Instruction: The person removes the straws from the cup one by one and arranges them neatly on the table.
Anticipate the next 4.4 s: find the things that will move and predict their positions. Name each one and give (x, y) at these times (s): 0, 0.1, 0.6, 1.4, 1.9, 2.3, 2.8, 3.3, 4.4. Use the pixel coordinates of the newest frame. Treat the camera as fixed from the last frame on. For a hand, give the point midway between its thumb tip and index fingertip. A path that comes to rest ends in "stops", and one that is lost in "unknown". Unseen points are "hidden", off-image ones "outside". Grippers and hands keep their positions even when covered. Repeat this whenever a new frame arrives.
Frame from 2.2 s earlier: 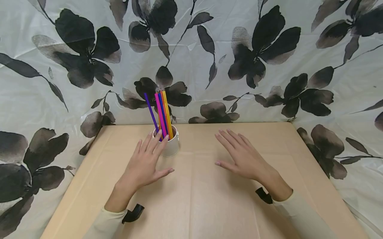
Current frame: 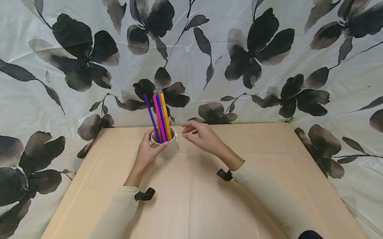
pink straw: (159, 119) (159, 119) (159, 119) (157, 120) (151, 121) (153, 121) (157, 121) (157, 116) (179, 104)
right hand: (181, 131) (178, 130) (168, 128) (158, 123) (154, 126) (154, 127) (157, 131) (156, 120) (175, 103)

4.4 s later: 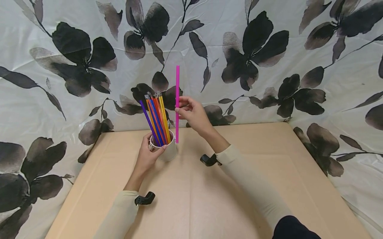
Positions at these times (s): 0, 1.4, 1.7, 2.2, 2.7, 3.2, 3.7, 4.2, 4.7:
pink straw: (178, 104) (192, 135) (193, 141) (191, 148) (192, 152) stops
right hand: (174, 104) (190, 131) (191, 136) (189, 142) (191, 146) (191, 144) (191, 144) (191, 144) (184, 132)

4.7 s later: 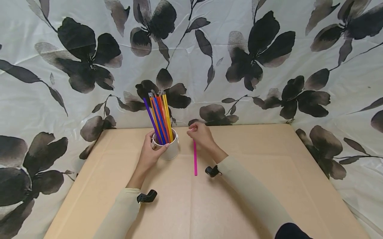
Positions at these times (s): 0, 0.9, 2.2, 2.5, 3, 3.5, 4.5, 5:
blue straw: (160, 119) (160, 119) (160, 118) (166, 111) (173, 106) (177, 102) (196, 116) (203, 120)
right hand: (187, 130) (160, 124) (160, 119) (164, 109) (171, 101) (176, 98) (195, 109) (202, 112)

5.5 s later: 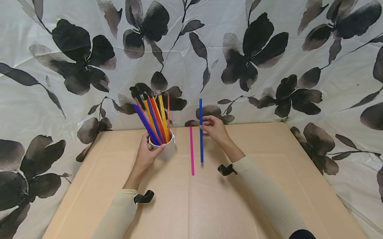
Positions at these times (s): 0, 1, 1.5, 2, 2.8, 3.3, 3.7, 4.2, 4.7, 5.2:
blue straw: (202, 131) (199, 146) (201, 148) (201, 151) (200, 153) stops
right hand: (200, 123) (199, 137) (200, 139) (200, 142) (200, 143) (199, 143) (200, 142) (199, 138) (192, 132) (176, 128)

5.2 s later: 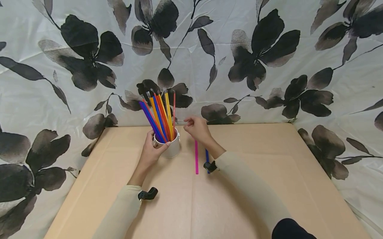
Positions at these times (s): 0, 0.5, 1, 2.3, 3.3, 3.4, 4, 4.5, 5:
purple straw: (151, 121) (151, 121) (151, 121) (150, 123) (156, 118) (158, 116) (164, 107) (176, 105) (189, 111)
right hand: (183, 124) (171, 124) (161, 127) (153, 134) (156, 124) (157, 122) (162, 112) (173, 107) (188, 112)

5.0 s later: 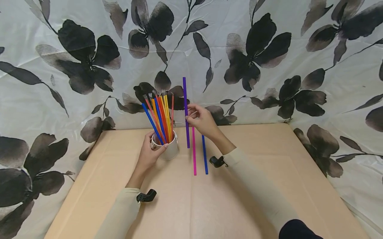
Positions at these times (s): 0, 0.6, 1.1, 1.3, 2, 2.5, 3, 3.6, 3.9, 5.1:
purple straw: (186, 112) (202, 120) (209, 129) (210, 132) (215, 138) (215, 142) (216, 146) stops
right hand: (185, 112) (200, 118) (207, 127) (209, 129) (213, 134) (214, 138) (214, 142) stops

